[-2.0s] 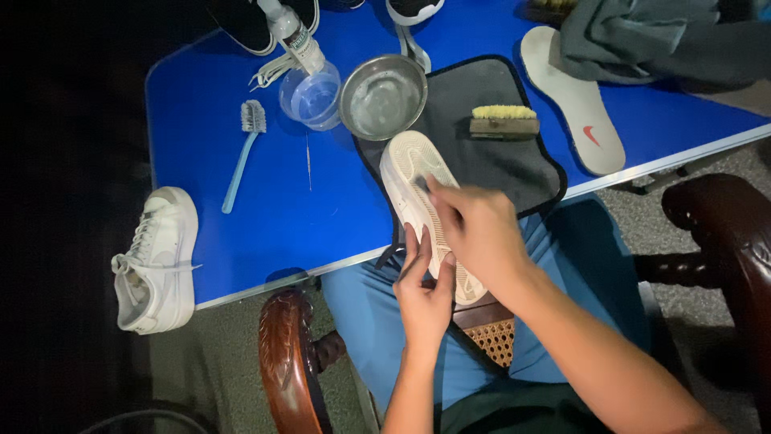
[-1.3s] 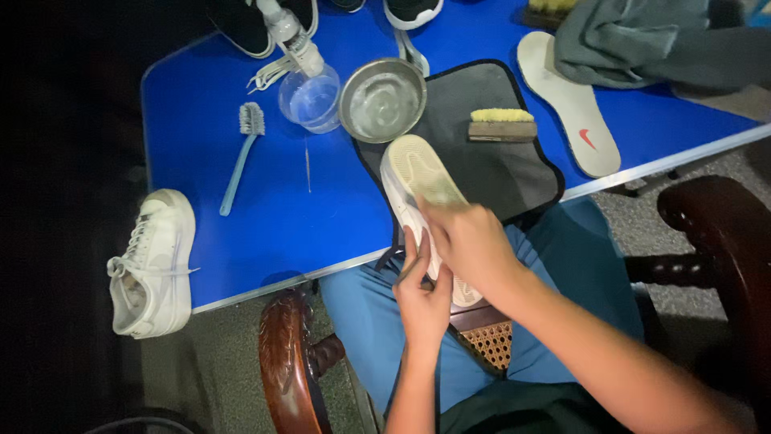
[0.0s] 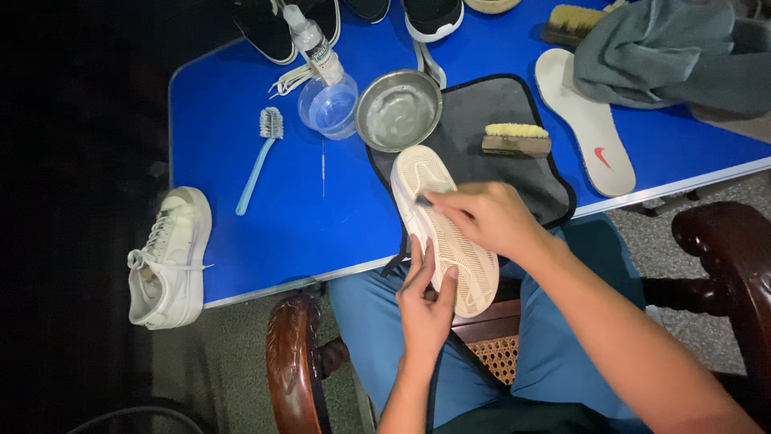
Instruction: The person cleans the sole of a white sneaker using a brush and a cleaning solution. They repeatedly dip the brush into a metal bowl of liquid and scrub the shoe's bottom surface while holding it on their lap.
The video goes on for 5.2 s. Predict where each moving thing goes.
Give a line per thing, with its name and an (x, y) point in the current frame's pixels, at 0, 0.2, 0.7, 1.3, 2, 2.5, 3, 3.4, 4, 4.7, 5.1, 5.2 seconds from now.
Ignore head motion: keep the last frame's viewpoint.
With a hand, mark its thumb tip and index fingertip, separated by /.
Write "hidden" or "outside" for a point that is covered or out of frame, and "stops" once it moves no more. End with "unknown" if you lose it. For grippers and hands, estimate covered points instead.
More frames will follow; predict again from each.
black toothbrush: (428, 200) (422, 188) (409, 173) (483, 169) (398, 124) (446, 130) (441, 144) (445, 184) (458, 201) (448, 220) (457, 219) (451, 243)
right hand: (443, 209)/(426, 204) (437, 197)/(419, 188) (425, 183)/(410, 170) (463, 164)/(444, 143) (403, 118)/(407, 125) (437, 146)/(428, 141) (414, 157)/(437, 149) (433, 176)/(458, 174) (436, 187)/(472, 189) (422, 202)/(454, 198) (428, 211)/(466, 204) (424, 227)/(463, 219)

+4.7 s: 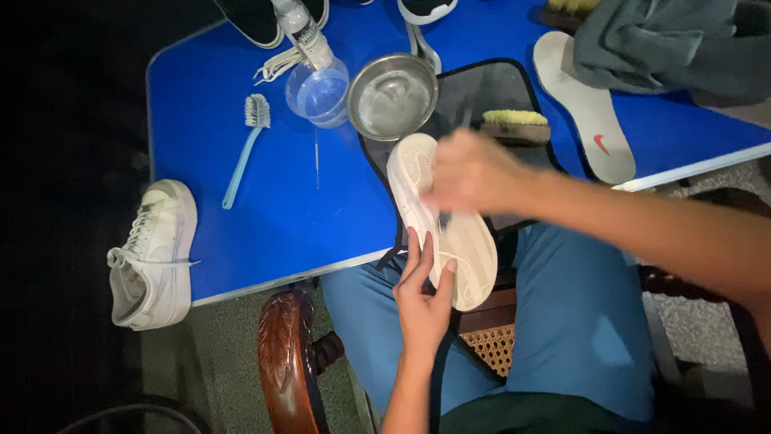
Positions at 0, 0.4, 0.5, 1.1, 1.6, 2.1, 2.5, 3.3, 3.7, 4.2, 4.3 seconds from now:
black toothbrush: (447, 211) (457, 210) (451, 235) (459, 207) (452, 221) (451, 219) (456, 180) (442, 166) (439, 156) (444, 156) (438, 167)
right hand: (420, 193)/(453, 187) (427, 202)/(467, 194) (423, 219)/(463, 210) (430, 189)/(468, 185) (432, 199)/(469, 200) (433, 193)/(472, 190) (425, 168)/(465, 169) (425, 147)/(471, 154) (425, 139)/(471, 142) (423, 140)/(472, 150) (414, 149)/(467, 153)

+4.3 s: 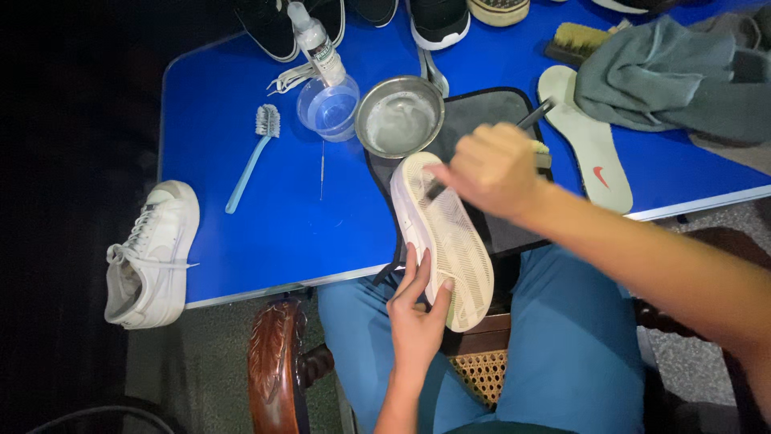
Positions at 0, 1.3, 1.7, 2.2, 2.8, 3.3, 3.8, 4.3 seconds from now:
black toothbrush: (438, 188) (427, 179) (436, 156) (438, 160) (421, 180) (421, 173) (413, 170) (414, 173)
right hand: (416, 169)/(468, 176) (406, 155)/(451, 152) (410, 145)/(452, 140) (414, 148)/(450, 146) (401, 155)/(432, 150) (401, 145)/(433, 142) (399, 138)/(427, 140) (399, 142)/(424, 142)

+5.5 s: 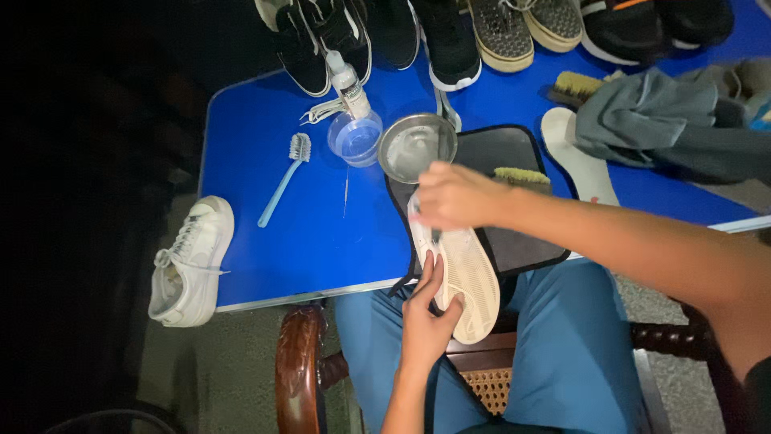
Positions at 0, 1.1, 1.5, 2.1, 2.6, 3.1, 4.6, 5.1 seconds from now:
black toothbrush: (436, 229) (435, 215) (437, 198) (453, 273) (456, 252) (456, 249) (454, 226) (459, 255)
right hand: (409, 206)/(439, 210) (432, 202)/(456, 210) (447, 204)/(439, 197) (470, 276)/(451, 270) (472, 271)/(454, 264) (470, 274)/(454, 267) (446, 259)/(456, 235) (433, 248)/(451, 232)

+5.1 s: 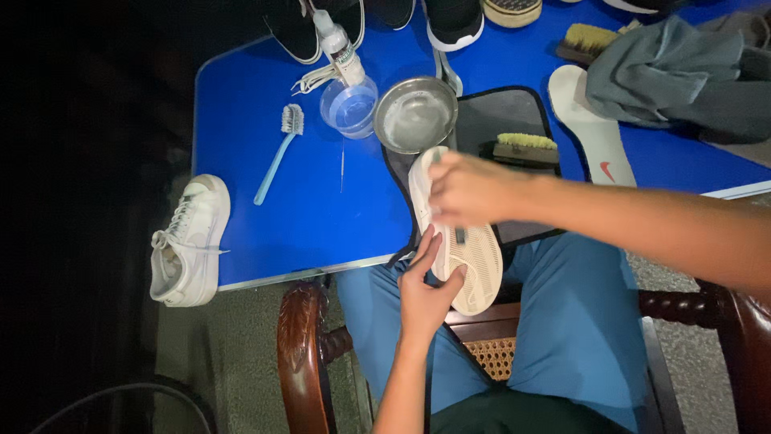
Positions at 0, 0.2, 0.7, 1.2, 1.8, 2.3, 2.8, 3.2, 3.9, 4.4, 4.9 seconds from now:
black toothbrush: (459, 229) (449, 210) (433, 178) (454, 113) (448, 125) (442, 139) (440, 142) (431, 155) (485, 141) (455, 188) (466, 179)
left hand: (463, 271)/(442, 236) (461, 268)/(439, 234) (458, 267)/(439, 235) (460, 268)/(442, 234) (463, 268)/(440, 233) (462, 270)/(442, 236) (461, 268)/(443, 234) (460, 266)/(441, 235) (447, 248)/(448, 229) (402, 162)/(403, 184) (426, 130)/(429, 161)
right hand: (432, 222)/(451, 206) (415, 195)/(442, 190) (409, 151)/(434, 160) (420, 111)/(443, 122) (449, 113)/(463, 116) (439, 119)/(456, 129) (419, 127)/(440, 133) (401, 143)/(425, 135) (465, 138)/(479, 156) (465, 196)/(472, 190) (473, 181)/(482, 180)

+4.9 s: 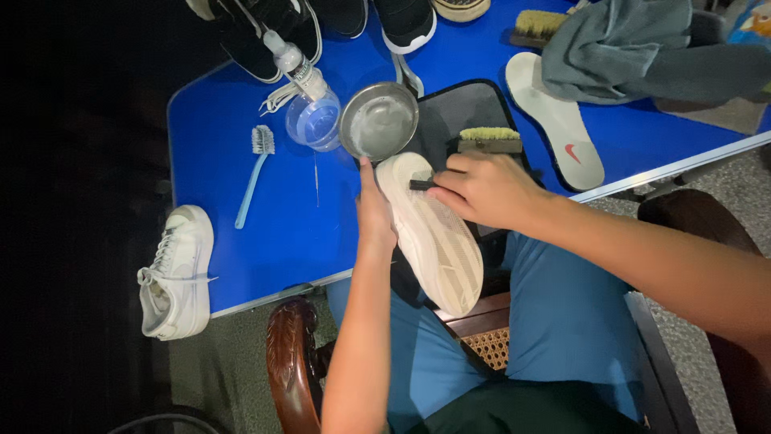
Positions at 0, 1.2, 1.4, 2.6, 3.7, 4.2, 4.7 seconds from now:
white sneaker: (430, 234) (426, 260) (426, 258) (424, 259) (426, 264) stops
black toothbrush: (426, 184) (411, 218) (410, 232) (413, 227) (408, 198) (425, 252) (416, 201)
left hand: (375, 143)/(391, 170) (398, 179)/(401, 199) (398, 179)/(403, 198) (395, 177)/(402, 194) (399, 177)/(400, 196) stops
right hand: (433, 186)/(444, 183) (412, 214)/(438, 212) (416, 222)/(440, 221) (421, 232)/(438, 228) (410, 216)/(434, 212) (429, 246)/(446, 241) (416, 211)/(437, 207)

